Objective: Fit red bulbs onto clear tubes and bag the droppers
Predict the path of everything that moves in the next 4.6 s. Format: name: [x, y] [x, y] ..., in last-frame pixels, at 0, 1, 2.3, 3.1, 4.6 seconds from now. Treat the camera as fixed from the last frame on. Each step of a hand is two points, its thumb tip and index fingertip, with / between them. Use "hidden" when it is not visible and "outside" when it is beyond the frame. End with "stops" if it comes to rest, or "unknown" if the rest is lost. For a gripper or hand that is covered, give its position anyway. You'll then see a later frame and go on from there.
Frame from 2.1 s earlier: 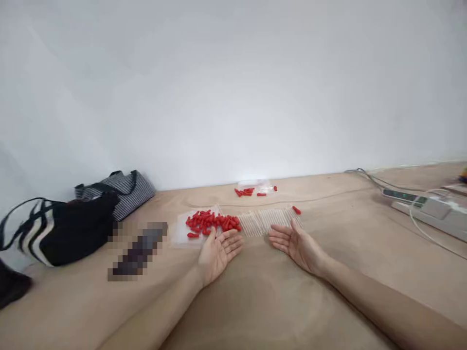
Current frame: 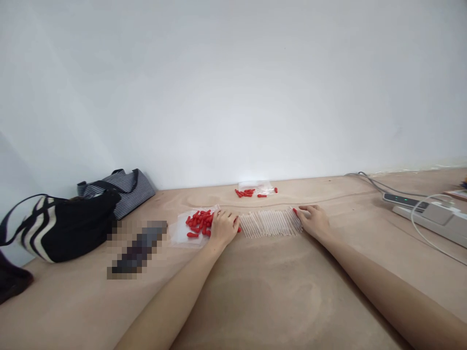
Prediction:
red rubber bulb: [239, 228] [248, 252] [251, 246] [247, 240] [249, 240]
clear glass tube: hidden [299, 223] [267, 245] [263, 239] [264, 239]
left hand: [238, 217]/[240, 219] [248, 252]/[251, 254] [252, 249]/[254, 246] [250, 242]/[253, 240] [253, 242]/[256, 240]
right hand: [299, 211]/[299, 209] [293, 219]/[297, 225] [265, 247]/[259, 246] [272, 241]/[262, 240] [270, 241]/[267, 245]

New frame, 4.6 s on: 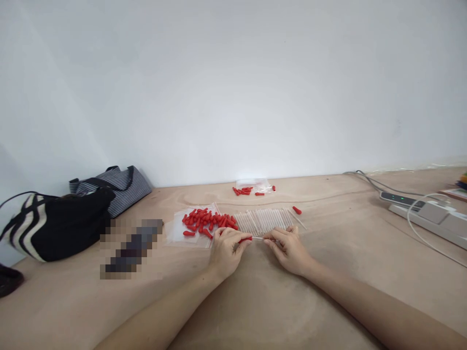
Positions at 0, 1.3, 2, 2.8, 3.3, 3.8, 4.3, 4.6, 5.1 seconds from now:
left hand: [250, 241]/[252, 239] [250, 243]/[254, 245] [252, 247]/[256, 247] [249, 242]/[254, 236] [249, 244]/[251, 234] [255, 250]/[257, 234] [254, 246]/[256, 244] [254, 247]/[255, 246] [256, 249]/[255, 240]
right hand: [267, 240]/[264, 244] [269, 244]/[261, 245] [273, 244]/[263, 246] [261, 246]/[264, 252] [267, 242]/[262, 248] [263, 244]/[267, 256] [263, 242]/[265, 252] [263, 242]/[268, 256] [262, 238]/[266, 252]

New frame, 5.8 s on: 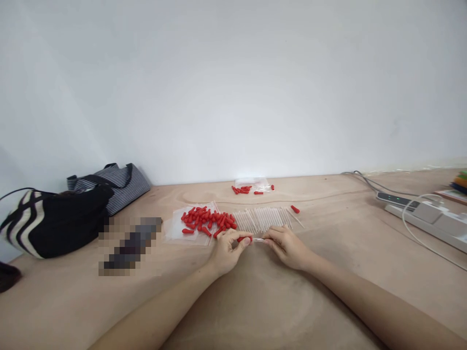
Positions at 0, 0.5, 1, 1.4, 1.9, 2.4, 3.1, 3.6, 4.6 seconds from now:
red rubber bulb: [244, 239] [292, 208] [288, 209] stops
clear glass tube: [261, 240] [301, 219] [298, 221] stops
red rubber bulb: [295, 209] [295, 209] [295, 209] [295, 206] [243, 233] [238, 238] [238, 237] [239, 236] [243, 241]
clear glass tube: [298, 221] [298, 221] [298, 221] [298, 221] [298, 221] [297, 221] [295, 220] [259, 234] [259, 241]
left hand: [250, 240]/[253, 236] [243, 239]/[245, 232] [243, 239]/[246, 237] [244, 240]/[246, 240] [250, 234]/[252, 240] [246, 242]/[246, 239] [245, 239]/[247, 233] [244, 240]/[246, 236] [247, 242]/[253, 241]
right hand: [264, 241]/[261, 246] [300, 211]/[301, 217] [300, 212]/[303, 215] [297, 208]/[300, 213] [253, 241]/[253, 242] [293, 217]/[293, 220] [295, 217]/[297, 220] [273, 236]/[265, 234] [270, 242]/[262, 244]

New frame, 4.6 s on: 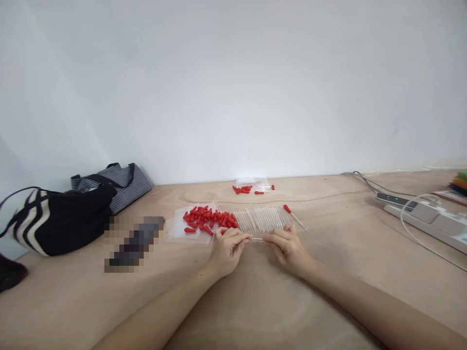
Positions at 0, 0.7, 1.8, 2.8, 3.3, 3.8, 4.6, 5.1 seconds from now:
red rubber bulb: [244, 239] [246, 245] [241, 241] [246, 240] [245, 242] [293, 203] [297, 207] [297, 207]
clear glass tube: [260, 239] [261, 244] [259, 239] [262, 240] [260, 244] [302, 213] hidden hidden
red rubber bulb: hidden hidden hidden hidden hidden hidden [222, 230] [230, 237]
left hand: [248, 240]/[253, 240] [250, 244]/[255, 247] [248, 241]/[249, 240] [250, 245]/[250, 237] [249, 242]/[253, 241] [236, 234]/[240, 227] [232, 230]/[228, 232] [229, 225]/[231, 217]
right hand: [270, 240]/[263, 243] [266, 241]/[263, 247] [265, 239]/[262, 243] [264, 237]/[269, 250] [263, 246]/[261, 251] [300, 212]/[300, 215] [287, 217]/[289, 220] [284, 211]/[290, 223]

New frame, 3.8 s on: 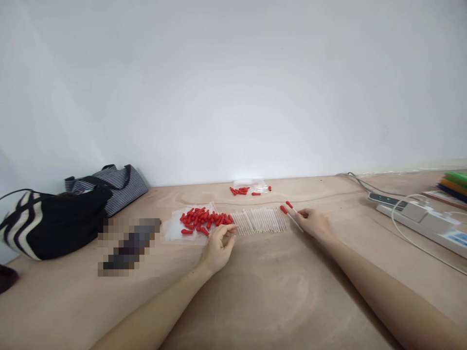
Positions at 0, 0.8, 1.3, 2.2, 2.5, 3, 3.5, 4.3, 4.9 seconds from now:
red rubber bulb: hidden [219, 232] [228, 238] [247, 250] [244, 247] [243, 240] stops
clear glass tube: hidden hidden [282, 222] [262, 245] [262, 245] [259, 240] stops
left hand: [233, 235]/[237, 228] [230, 231]/[226, 233] [227, 226]/[228, 219] [244, 259]/[245, 259] [243, 252]/[247, 245] [243, 244]/[244, 242] [244, 241]/[248, 242] [250, 245]/[252, 248] [251, 246]/[251, 241]
right hand: [296, 213]/[296, 216] [283, 218]/[286, 221] [281, 212]/[287, 224] [272, 246]/[271, 246] [265, 246]/[263, 247] [266, 242]/[265, 246] [262, 241]/[257, 244] [261, 241]/[259, 248] [260, 238]/[263, 251]

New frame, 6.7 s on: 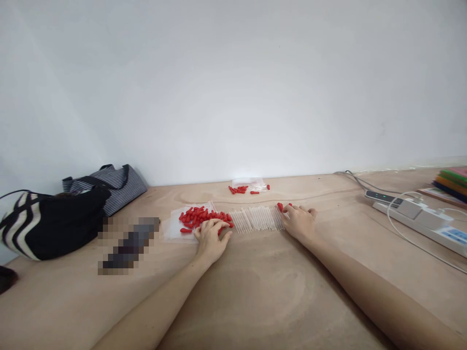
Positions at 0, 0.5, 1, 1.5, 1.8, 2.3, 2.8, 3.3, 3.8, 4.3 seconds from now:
red rubber bulb: hidden hidden [236, 237] [235, 242] [237, 240] [238, 238] [238, 242] [238, 243] [240, 247] [240, 250]
clear glass tube: hidden [280, 221] [261, 239] [259, 244] [259, 234] [255, 239] [253, 242] [254, 242] [254, 245] [254, 247]
left hand: [229, 233]/[230, 228] [229, 227]/[231, 221] [235, 237]/[241, 238] [236, 247]/[235, 246] [238, 244]/[242, 241] [239, 241]/[244, 239] [243, 242]/[244, 245] [245, 243]/[245, 246] [248, 248]/[246, 250] [248, 251]/[246, 254]
right hand: [284, 213]/[284, 214] [283, 212]/[285, 216] [273, 239]/[274, 241] [264, 245]/[264, 247] [268, 235]/[265, 239] [262, 240]/[256, 243] [258, 242]/[256, 246] [259, 241]/[260, 250] [255, 241]/[261, 254] [252, 243]/[258, 258]

